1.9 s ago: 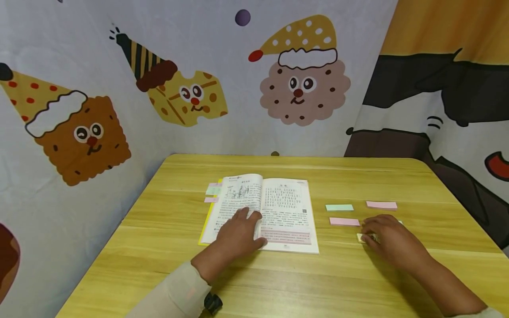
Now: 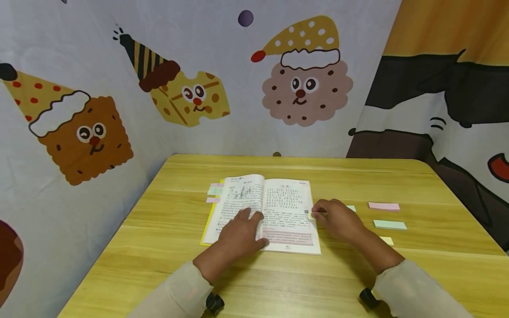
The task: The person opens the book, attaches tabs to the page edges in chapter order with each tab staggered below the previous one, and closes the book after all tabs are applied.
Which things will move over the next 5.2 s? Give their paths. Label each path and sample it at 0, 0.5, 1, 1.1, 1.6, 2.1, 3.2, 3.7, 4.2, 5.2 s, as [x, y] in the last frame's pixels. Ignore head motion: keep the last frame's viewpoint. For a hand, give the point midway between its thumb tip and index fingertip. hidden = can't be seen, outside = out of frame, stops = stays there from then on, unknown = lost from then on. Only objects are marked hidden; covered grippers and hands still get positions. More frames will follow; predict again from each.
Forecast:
yellow-covered book: [262, 215] [262, 215] [262, 215] [262, 215] [262, 215] [262, 215] [262, 215] [262, 211] [273, 209] hidden
left hand: [265, 230] [265, 230] [265, 230] [265, 230] [265, 231] [266, 231] [258, 238] [246, 231] [255, 235] unknown
right hand: [315, 217] [311, 215] [311, 215] [310, 215] [310, 215] [312, 231] [319, 263] stops

